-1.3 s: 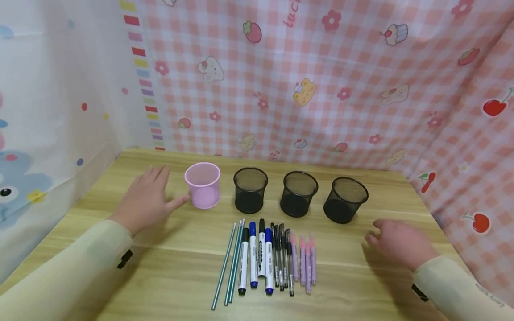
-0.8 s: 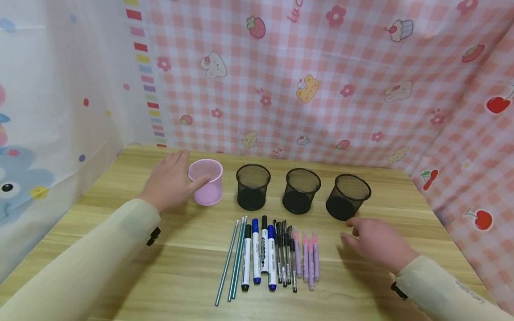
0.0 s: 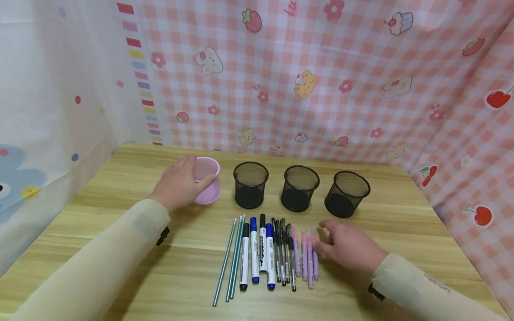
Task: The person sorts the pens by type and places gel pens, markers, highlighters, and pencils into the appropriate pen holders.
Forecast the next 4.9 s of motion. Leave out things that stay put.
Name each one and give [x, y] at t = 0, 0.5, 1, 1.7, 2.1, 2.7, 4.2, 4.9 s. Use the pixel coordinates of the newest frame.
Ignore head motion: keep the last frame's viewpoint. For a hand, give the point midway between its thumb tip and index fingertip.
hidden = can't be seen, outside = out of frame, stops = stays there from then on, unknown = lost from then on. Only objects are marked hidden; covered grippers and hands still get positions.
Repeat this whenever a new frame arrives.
lilac highlighter with pink cap: [315, 256] [315, 255] [326, 255] [322, 237] [308, 217] [284, 190] [238, 156] [230, 164]
right hand: [311, 232] [309, 232] [313, 231] [312, 213] [305, 196] [288, 175] [247, 147] [238, 154]

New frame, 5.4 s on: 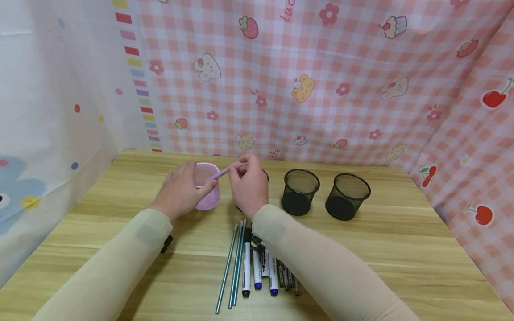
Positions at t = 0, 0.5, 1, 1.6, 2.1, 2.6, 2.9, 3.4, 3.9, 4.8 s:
lilac highlighter with pink cap: [226, 170] [222, 173] [215, 177] [204, 182] stops
right hand: [234, 163] [229, 168] [226, 171] [225, 172] [240, 175] [275, 200] [297, 217] [305, 235] [304, 241] [307, 241]

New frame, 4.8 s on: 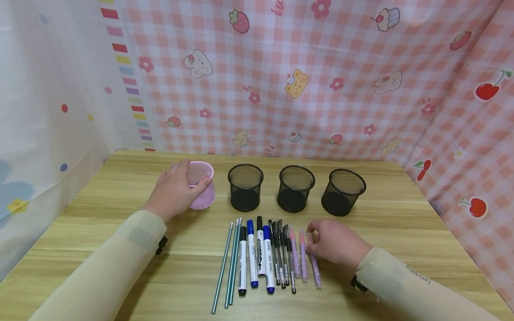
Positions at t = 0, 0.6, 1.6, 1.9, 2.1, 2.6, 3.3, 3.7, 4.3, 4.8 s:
lilac highlighter with pink cap: [314, 263] [316, 264] [318, 251] [307, 238] [299, 228] [276, 206] [250, 176] [239, 167] [227, 166] [224, 167]
right hand: [303, 238] [304, 239] [304, 228] [300, 216] [295, 207] [279, 189] [262, 163] [250, 157] [237, 156] [232, 159]

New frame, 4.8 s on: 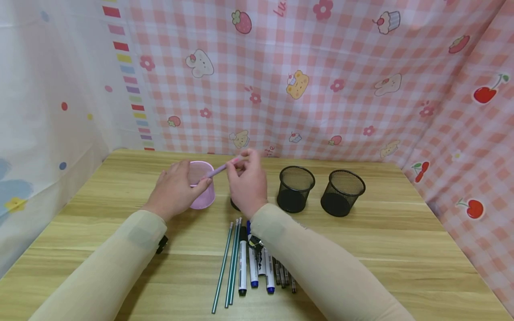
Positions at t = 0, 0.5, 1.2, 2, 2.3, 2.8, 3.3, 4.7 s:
lilac highlighter with pink cap: [225, 167] [222, 169] [216, 172] [205, 176] [200, 179] [200, 179] [200, 179] hidden
right hand: [233, 158] [229, 161] [226, 166] [219, 173] [218, 174] [226, 173] [257, 189] [298, 237]

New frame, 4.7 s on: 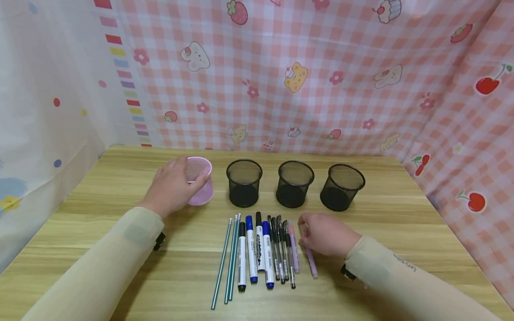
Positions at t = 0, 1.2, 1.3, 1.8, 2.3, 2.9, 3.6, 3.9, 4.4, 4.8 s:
lilac highlighter with pink cap: [309, 252] [309, 241] [306, 238] [292, 227] [273, 215] [256, 194] [237, 180] [229, 176] [225, 171] [223, 165]
right hand: [297, 233] [293, 219] [291, 216] [285, 205] [270, 193] [264, 177] [250, 168] [244, 164] [241, 161] [240, 158]

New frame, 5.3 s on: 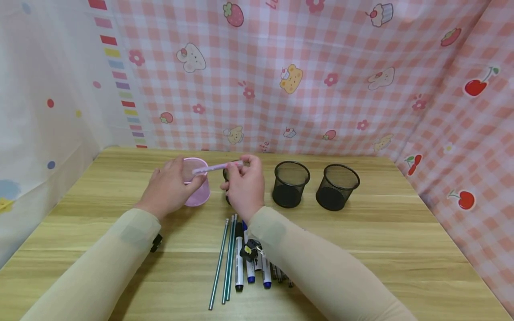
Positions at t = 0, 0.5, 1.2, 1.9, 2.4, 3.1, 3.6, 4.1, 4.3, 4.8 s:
lilac highlighter with pink cap: [218, 167] [216, 168] [206, 170] [187, 171] stops
right hand: [235, 160] [231, 162] [222, 165] [220, 167] [223, 166] [250, 180] [273, 201] [282, 217] [283, 222] [285, 235]

